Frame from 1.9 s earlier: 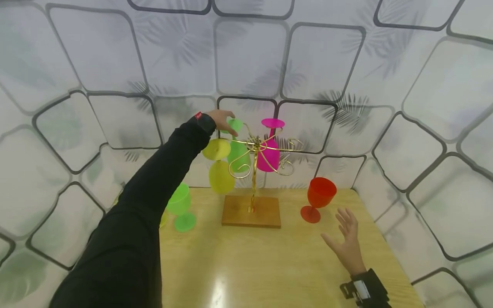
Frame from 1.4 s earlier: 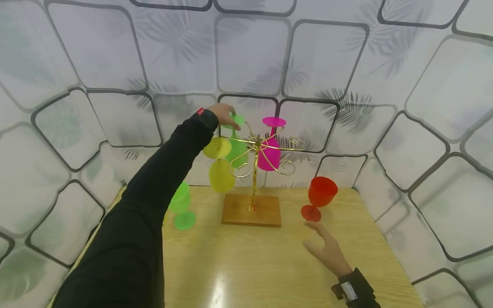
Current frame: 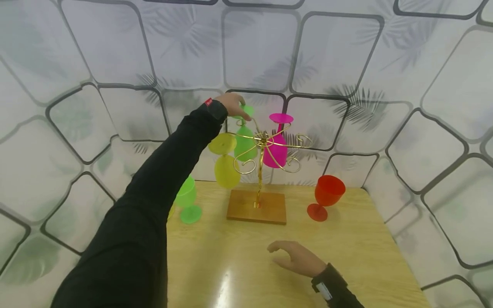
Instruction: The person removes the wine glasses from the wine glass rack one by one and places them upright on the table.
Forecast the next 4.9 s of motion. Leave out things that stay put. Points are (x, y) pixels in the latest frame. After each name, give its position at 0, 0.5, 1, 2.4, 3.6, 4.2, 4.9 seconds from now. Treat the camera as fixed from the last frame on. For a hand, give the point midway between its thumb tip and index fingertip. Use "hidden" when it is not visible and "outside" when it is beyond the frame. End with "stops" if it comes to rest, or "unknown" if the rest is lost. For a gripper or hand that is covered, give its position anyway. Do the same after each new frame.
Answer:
green plastic wine glass: (245, 138) (245, 136) (243, 136) (244, 137) (249, 137) (251, 144) (249, 148)
left hand: (248, 111) (247, 111) (245, 110) (246, 110) (253, 113) (258, 119) (256, 126)

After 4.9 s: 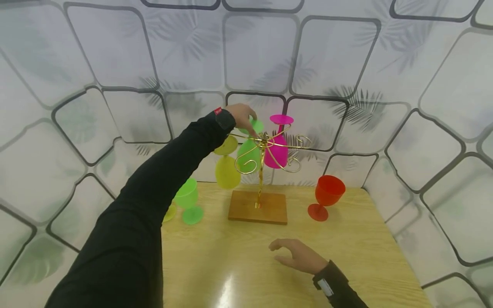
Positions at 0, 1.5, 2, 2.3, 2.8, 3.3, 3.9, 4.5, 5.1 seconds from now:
green plastic wine glass: (250, 149) (213, 145) (193, 157) (195, 176) (216, 222) (258, 251) (274, 206) (286, 226) (363, 209)
left hand: (257, 127) (217, 120) (195, 131) (198, 150) (223, 197) (249, 227) (255, 243) (267, 258) (256, 257)
right hand: (272, 254) (272, 260) (269, 263) (271, 263) (278, 261) (300, 251) (302, 224) (292, 220) (365, 194)

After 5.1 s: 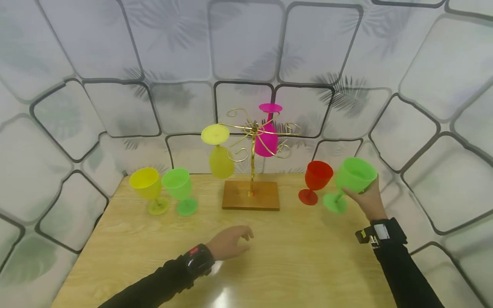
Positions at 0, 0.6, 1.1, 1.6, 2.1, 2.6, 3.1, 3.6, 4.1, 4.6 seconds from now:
green plastic wine glass: (350, 181) (344, 176) (343, 174) (318, 177) stops
pink plastic wine glass: (267, 134) (267, 134) (267, 134) (267, 134) (267, 134) (267, 134) (267, 133) (269, 133) (262, 134) (250, 125)
left hand: (251, 242) (249, 240) (247, 242) (240, 226) (240, 223) (235, 231) (235, 234) (237, 236) (238, 239) (233, 238)
right hand: (352, 176) (345, 176) (345, 177) (360, 168) (279, 107) (265, 103) (266, 106) (269, 107) (261, 105) (248, 98)

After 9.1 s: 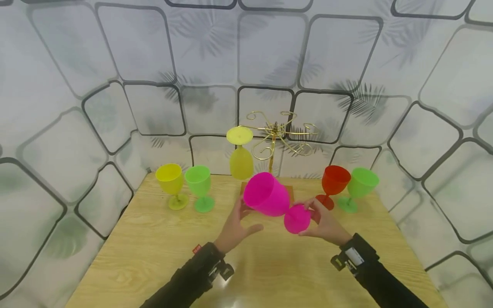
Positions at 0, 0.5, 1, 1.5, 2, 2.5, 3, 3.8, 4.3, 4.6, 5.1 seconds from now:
pink plastic wine glass: (273, 200) (267, 217) (301, 216) (357, 201) stops
yellow plastic wine glass: (241, 157) (241, 157) (241, 157) (241, 157) (241, 157) (241, 157) (241, 157) (242, 157) (240, 152) (241, 149) (237, 145)
left hand: (258, 209) (267, 211) (274, 223) (262, 232) (256, 232) (236, 216) (229, 147) (244, 133) (244, 128) (243, 125) (239, 121)
right hand: (300, 221) (280, 211) (311, 205) (368, 191) (363, 192) (349, 193) (280, 240) (268, 245) (271, 243) stops

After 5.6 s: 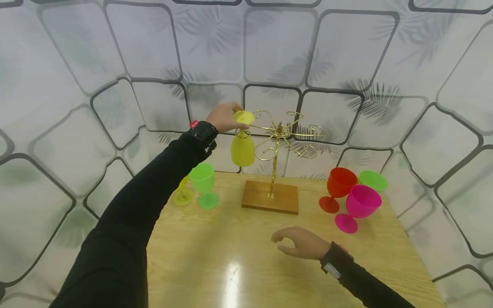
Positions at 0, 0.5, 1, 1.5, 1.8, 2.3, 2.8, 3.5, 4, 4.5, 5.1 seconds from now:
yellow plastic wine glass: (243, 143) (249, 144) (253, 146) (253, 153) (243, 158) (225, 171) (225, 186) (255, 220) (270, 201) (279, 196) (287, 202)
left hand: (245, 119) (253, 120) (256, 124) (255, 129) (245, 135) (228, 148) (229, 167) (235, 206) (236, 214) (253, 221) (266, 213)
right hand: (275, 245) (275, 246) (276, 245) (275, 244) (274, 242) (276, 239) (277, 240) (308, 232) (330, 214) (300, 198) (290, 196)

